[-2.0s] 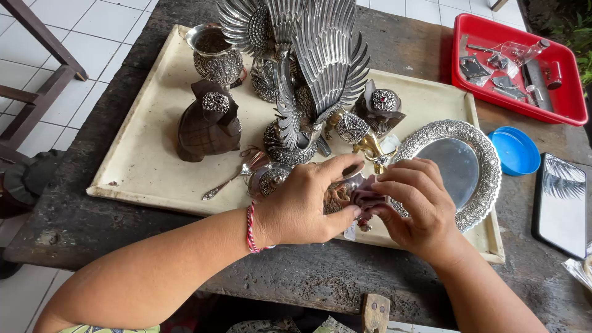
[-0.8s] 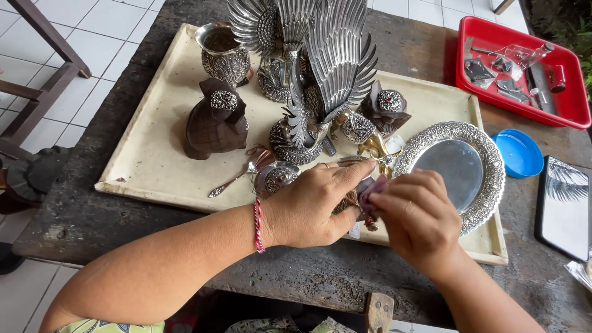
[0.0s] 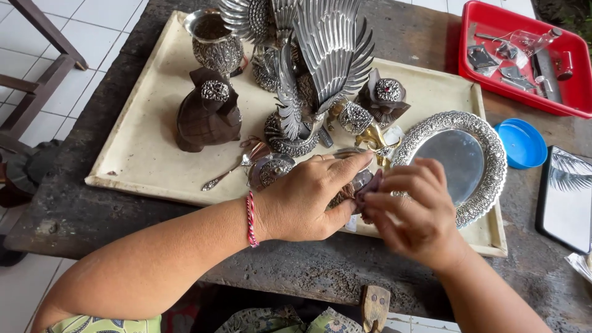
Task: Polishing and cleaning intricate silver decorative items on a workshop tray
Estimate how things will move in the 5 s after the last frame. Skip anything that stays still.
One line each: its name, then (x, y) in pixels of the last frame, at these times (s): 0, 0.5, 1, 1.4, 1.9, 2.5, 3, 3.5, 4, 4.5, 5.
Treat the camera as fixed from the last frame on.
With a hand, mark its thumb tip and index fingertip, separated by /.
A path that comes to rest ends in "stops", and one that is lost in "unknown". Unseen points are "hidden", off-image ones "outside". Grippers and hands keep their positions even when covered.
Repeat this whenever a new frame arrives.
small ornate silver pot: (352, 180) (355, 185) (353, 182) (357, 186) (355, 186) (353, 187) (354, 186) (351, 186) (357, 191) (351, 191) (349, 192)
purple polishing cloth: (369, 190) (378, 184) (370, 188) (376, 182) (369, 188) (373, 182) (371, 184) (364, 185) (377, 179) (365, 194) (371, 184)
left hand: (352, 204)/(372, 154) (352, 203)/(373, 155) (351, 202)/(372, 153) (351, 200)/(374, 154) (350, 205)/(374, 153) (343, 207)/(373, 153) (343, 211)/(375, 153) (342, 210)/(372, 153) (344, 211)/(374, 156) (356, 223)/(378, 159) (344, 212)/(376, 157)
right hand: (369, 206)/(370, 198) (378, 193)/(379, 186) (373, 204)/(370, 197) (381, 196)/(378, 195) (374, 209)/(368, 203) (377, 191)/(377, 185) (373, 206)/(368, 200) (367, 208)/(365, 200) (382, 182)/(380, 171) (364, 213)/(362, 205) (377, 200)/(372, 190)

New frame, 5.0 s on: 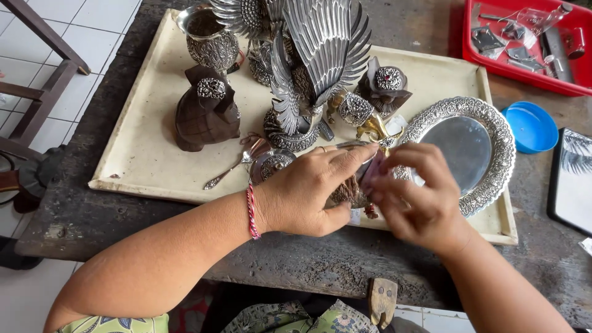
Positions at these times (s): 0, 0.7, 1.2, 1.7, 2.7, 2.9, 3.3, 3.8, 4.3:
purple polishing cloth: (372, 175) (366, 180) (379, 173) (362, 187) (374, 179) (366, 182) (364, 183) (373, 174) (357, 194)
left hand: (346, 204)/(376, 147) (344, 207)/(381, 149) (342, 201)/(378, 145) (346, 209)/(381, 149) (350, 209)/(384, 133) (353, 205)/(377, 133) (354, 206)/(373, 131) (352, 206)/(372, 136) (354, 212)/(378, 141)
right hand: (378, 192)/(373, 181) (372, 200)/(369, 193) (385, 182)/(386, 177) (362, 211)/(361, 208) (375, 191)/(381, 188) (368, 189)/(366, 193) (366, 191)/(370, 189) (375, 180)/(376, 175) (353, 202)/(356, 199)

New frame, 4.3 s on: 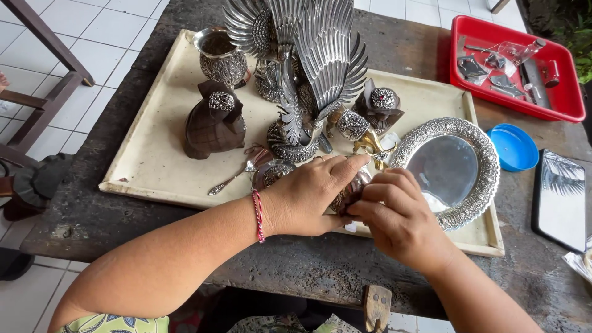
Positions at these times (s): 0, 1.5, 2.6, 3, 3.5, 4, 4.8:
purple polishing cloth: (354, 203) (358, 200) (362, 196) (373, 182) (361, 196) (360, 200) (372, 190)
right hand: (350, 209)/(353, 208) (356, 203)/(360, 202) (362, 202)/(364, 198) (375, 190)/(377, 182) (359, 204)/(363, 202) (361, 202)/(363, 208) (376, 192)/(374, 192)

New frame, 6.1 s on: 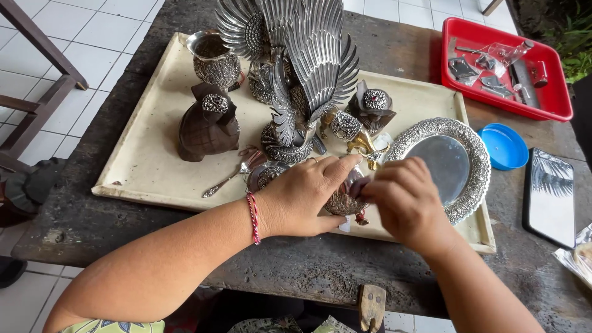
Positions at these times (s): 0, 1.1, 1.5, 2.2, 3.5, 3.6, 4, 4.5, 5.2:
purple polishing cloth: (361, 189) (352, 201) (366, 185) (363, 189) (374, 182) (365, 187) (365, 186) (359, 197) (369, 192)
left hand: (344, 218)/(366, 153) (344, 217)/(364, 151) (344, 216)/(366, 151) (341, 216)/(357, 151) (362, 220)/(340, 166) (362, 220)/(337, 168) (353, 220)/(337, 170) (349, 223)/(337, 174) (357, 237)/(330, 197)
right hand: (363, 190)/(364, 190) (352, 206)/(356, 205) (368, 187)/(369, 185) (366, 192)/(368, 191) (373, 186)/(372, 178) (368, 189)/(367, 185) (367, 188)/(363, 187) (361, 196)/(356, 201) (380, 195)/(373, 192)

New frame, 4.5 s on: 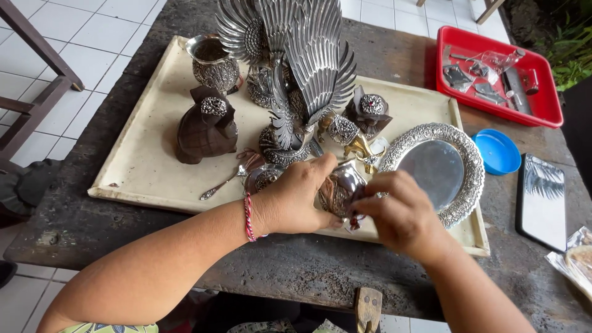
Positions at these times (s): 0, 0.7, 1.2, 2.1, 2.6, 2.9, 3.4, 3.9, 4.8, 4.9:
small ornate silver pot: (339, 190) (344, 201) (340, 198) (341, 199) (340, 200) (340, 197) (338, 194) (340, 195) (339, 201) (342, 200)
purple polishing cloth: (356, 202) (366, 198) (349, 214) (367, 198) (350, 212) (351, 210) (356, 208) (369, 198) (352, 209) (367, 197)
left hand: (347, 228)/(334, 179) (355, 242)/(328, 202) (355, 232)/(343, 198) (348, 232)/(343, 195) (351, 235)/(335, 203) (348, 231)/(343, 197) (350, 229)/(348, 189) (346, 230)/(342, 190) (352, 230)/(343, 201) (349, 231)/(347, 192)
right hand: (359, 201)/(354, 206) (377, 200)/(371, 197) (366, 224)/(347, 220) (364, 206)/(363, 204) (359, 228)/(348, 219) (353, 221)/(347, 219) (353, 216)/(356, 216) (370, 201)/(372, 201) (368, 221)/(358, 220) (370, 201)/(368, 197)

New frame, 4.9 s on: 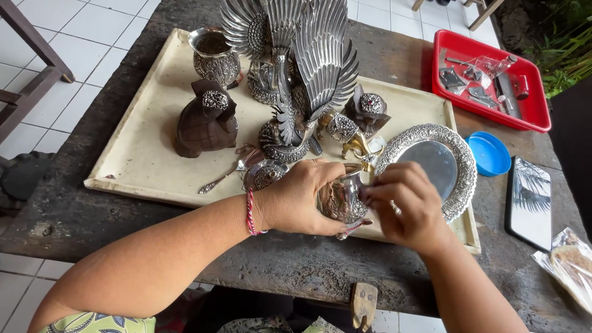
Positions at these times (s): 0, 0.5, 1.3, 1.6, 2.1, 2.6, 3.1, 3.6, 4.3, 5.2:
purple polishing cloth: (366, 193) (355, 196) (351, 204) (351, 207) (354, 205) (369, 189) (357, 200) (356, 200) (353, 204) (366, 195)
left hand: (348, 226)/(347, 188) (334, 223)/(352, 154) (355, 226)/(368, 175) (359, 227)/(375, 173) (351, 222)/(363, 163) (348, 223)/(366, 162) (347, 227)/(367, 166) (347, 222)/(364, 165) (352, 230)/(377, 175) (352, 226)/(362, 172)
right hand: (369, 197)/(367, 193) (358, 199)/(359, 194) (359, 216)/(349, 212) (347, 216)/(348, 216) (354, 211)/(357, 215) (369, 189)/(372, 192) (359, 211)/(361, 213) (361, 205)/(361, 209) (357, 210)/(354, 217) (372, 199)/(373, 197)

